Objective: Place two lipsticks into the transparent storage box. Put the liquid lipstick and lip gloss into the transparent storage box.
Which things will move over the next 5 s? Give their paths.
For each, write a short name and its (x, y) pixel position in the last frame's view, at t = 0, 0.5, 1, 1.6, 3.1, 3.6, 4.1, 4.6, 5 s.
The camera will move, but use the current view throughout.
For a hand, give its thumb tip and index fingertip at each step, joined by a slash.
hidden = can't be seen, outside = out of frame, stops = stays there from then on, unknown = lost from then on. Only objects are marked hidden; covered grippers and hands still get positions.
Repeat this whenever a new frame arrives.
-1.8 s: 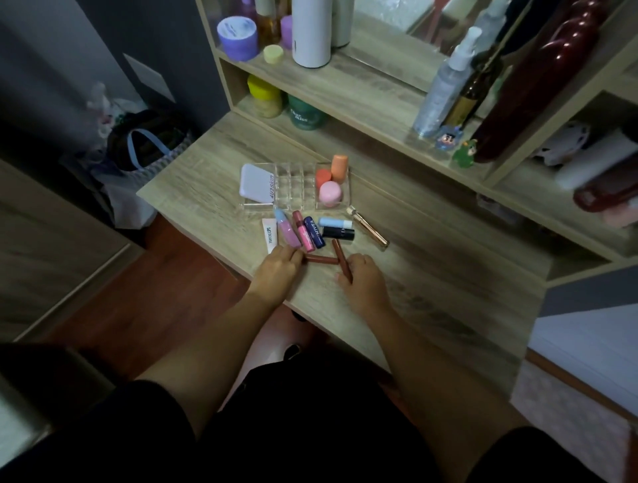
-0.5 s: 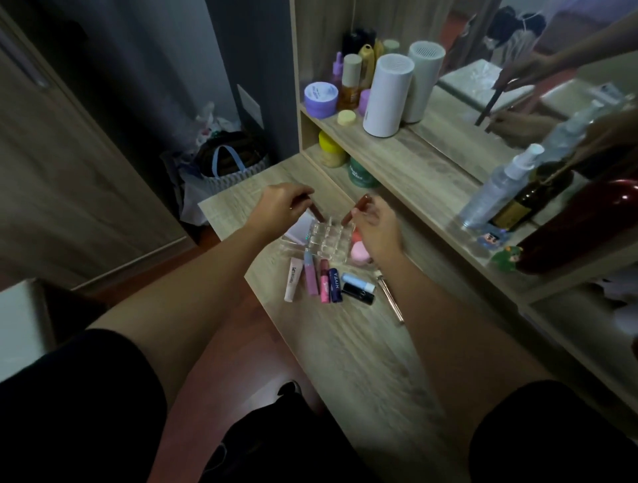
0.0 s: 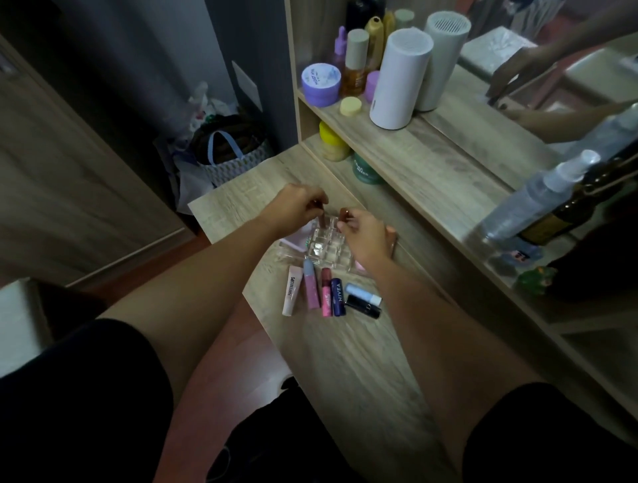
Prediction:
pink lip gloss with blue cap: (310, 285) (310, 285) (310, 285) (310, 285) (311, 277) (302, 225) (304, 221) (315, 230) (317, 232)
rose-gold liquid lipstick: (395, 310) (395, 310) (395, 310) (395, 310) (394, 295) (369, 229) (370, 215) (363, 218) (357, 221)
left hand: (318, 211)/(323, 200) (322, 213)/(326, 201) (322, 211)/(328, 198) (307, 223)/(305, 210) (322, 299)/(309, 273) (303, 222)/(304, 223) (306, 226)/(303, 214) (314, 235)/(319, 225) (318, 232)/(316, 219)
right hand: (342, 225)/(342, 213) (341, 222)/(342, 207) (342, 223)/(342, 208) (350, 233)/(356, 214) (387, 291)/(392, 266) (382, 217)/(392, 197) (380, 209)/(388, 189) (370, 221)/(372, 197) (361, 224)/(366, 206)

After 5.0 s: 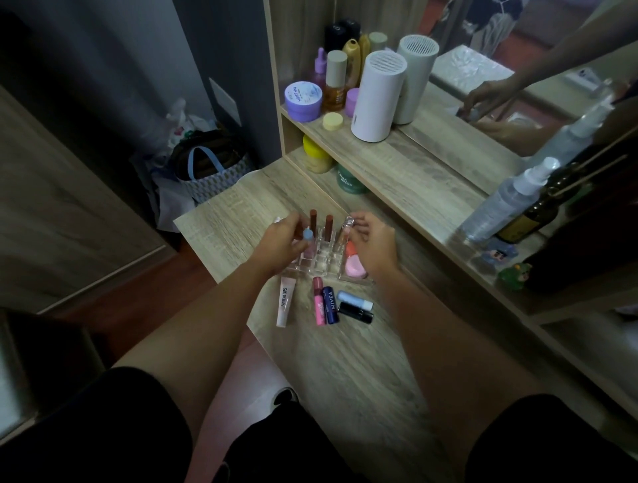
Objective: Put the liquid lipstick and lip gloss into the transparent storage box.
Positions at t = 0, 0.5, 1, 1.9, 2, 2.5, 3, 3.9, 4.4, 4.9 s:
pale pink squeeze tube: (285, 301) (285, 301) (285, 301) (283, 299) (284, 299) (280, 281) (313, 238) (325, 243) stops
hot pink lip balm: (318, 301) (318, 301) (318, 301) (318, 301) (319, 299) (328, 282) (352, 249) (344, 246) (340, 250) (338, 250)
left hand: (308, 242)/(305, 230) (309, 242)/(307, 232) (303, 244)/(299, 229) (289, 310)/(271, 300) (288, 311)/(271, 299) (284, 289)/(283, 255) (309, 220)/(305, 228) (328, 233)/(325, 227) (327, 233)/(324, 231) (325, 235)/(325, 225)
right hand: (349, 232)/(352, 215) (345, 230)/(349, 214) (344, 234)/(350, 213) (315, 286)/(324, 278) (315, 287)/(324, 279) (329, 276)/(333, 255) (361, 246)/(368, 228) (346, 251)/(352, 231) (345, 253)/(348, 240) (342, 254)/(346, 237)

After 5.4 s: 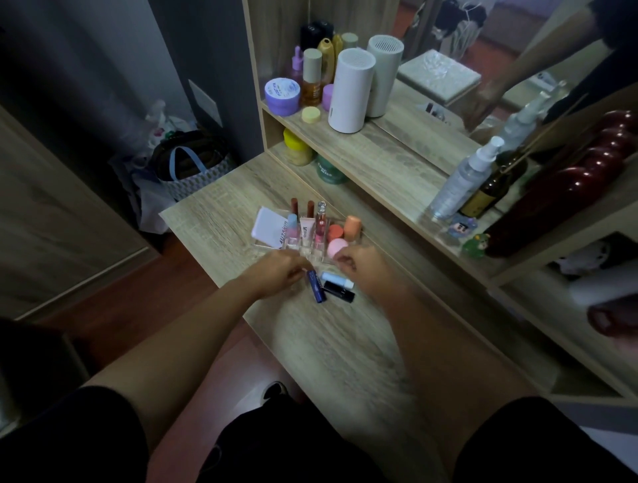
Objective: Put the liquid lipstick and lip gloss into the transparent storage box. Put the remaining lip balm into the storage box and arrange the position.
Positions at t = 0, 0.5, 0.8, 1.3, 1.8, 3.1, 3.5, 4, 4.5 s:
navy lip balm: (316, 286) (313, 290) (304, 281) (279, 261) (282, 233) (290, 242) stops
light blue lip balm: (337, 279) (333, 278) (338, 277) (318, 250) (302, 234) (303, 244) stops
black lipstick: (338, 291) (338, 291) (338, 291) (338, 291) (338, 291) (338, 291) (331, 288) (318, 246) (320, 244)
left hand: (299, 273)/(309, 268) (302, 289)/(312, 280) (304, 293)/(306, 288) (283, 269)/(278, 251) (285, 241)/(282, 232) (286, 250)/(282, 238) (300, 297)/(294, 274) (301, 304)/(293, 278) (301, 303)/(294, 276)
right hand: (340, 264)/(336, 258) (342, 279)/(336, 273) (345, 279)/(340, 267) (319, 259)/(320, 243) (303, 246)/(307, 234) (308, 257)/(313, 244) (328, 294)/(333, 278) (318, 245)/(328, 235) (321, 254)/(326, 240)

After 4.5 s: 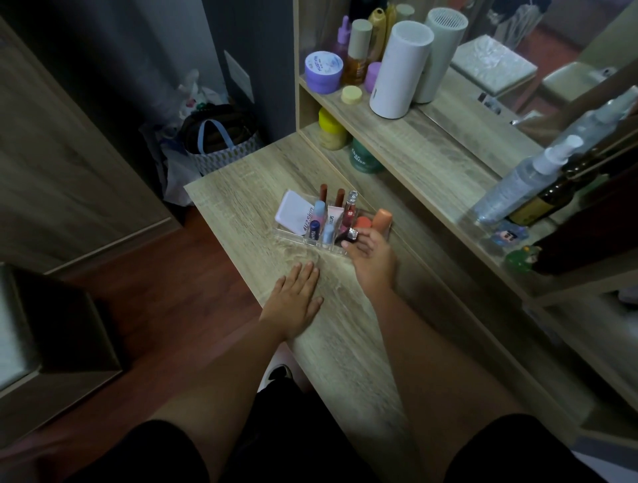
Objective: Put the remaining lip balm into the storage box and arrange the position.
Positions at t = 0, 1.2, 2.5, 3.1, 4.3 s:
brown slim lipstick: (323, 192) (323, 192) (326, 195) (374, 229) (472, 289)
brown slim lipstick: (339, 197) (339, 197) (342, 201) (390, 238) (485, 305)
pink lip gloss with blue cap: (319, 211) (319, 211) (321, 214) (363, 245) (451, 301)
rose-gold liquid lipstick: (351, 203) (351, 203) (354, 207) (400, 247) (496, 318)
pale pink squeeze tube: (334, 215) (334, 215) (336, 219) (375, 254) (464, 314)
hot pink lip balm: (347, 218) (347, 218) (350, 223) (393, 263) (481, 328)
navy lip balm: (314, 231) (314, 231) (314, 233) (350, 260) (429, 311)
light blue lip balm: (328, 234) (328, 234) (328, 237) (362, 268) (443, 324)
black lipstick: (348, 237) (342, 238) (341, 244) (374, 277) (450, 335)
transparent cosmetics storage box: (331, 229) (331, 229) (333, 232) (369, 265) (449, 322)
left hand: (320, 296)/(314, 267) (292, 262)/(281, 246) (283, 236)/(287, 212) (319, 251)/(328, 229) (399, 292)/(408, 269)
right hand: (346, 247)/(353, 233) (350, 253)/(363, 241) (350, 262)/(395, 232) (377, 300)/(434, 282) (451, 361)/(506, 361)

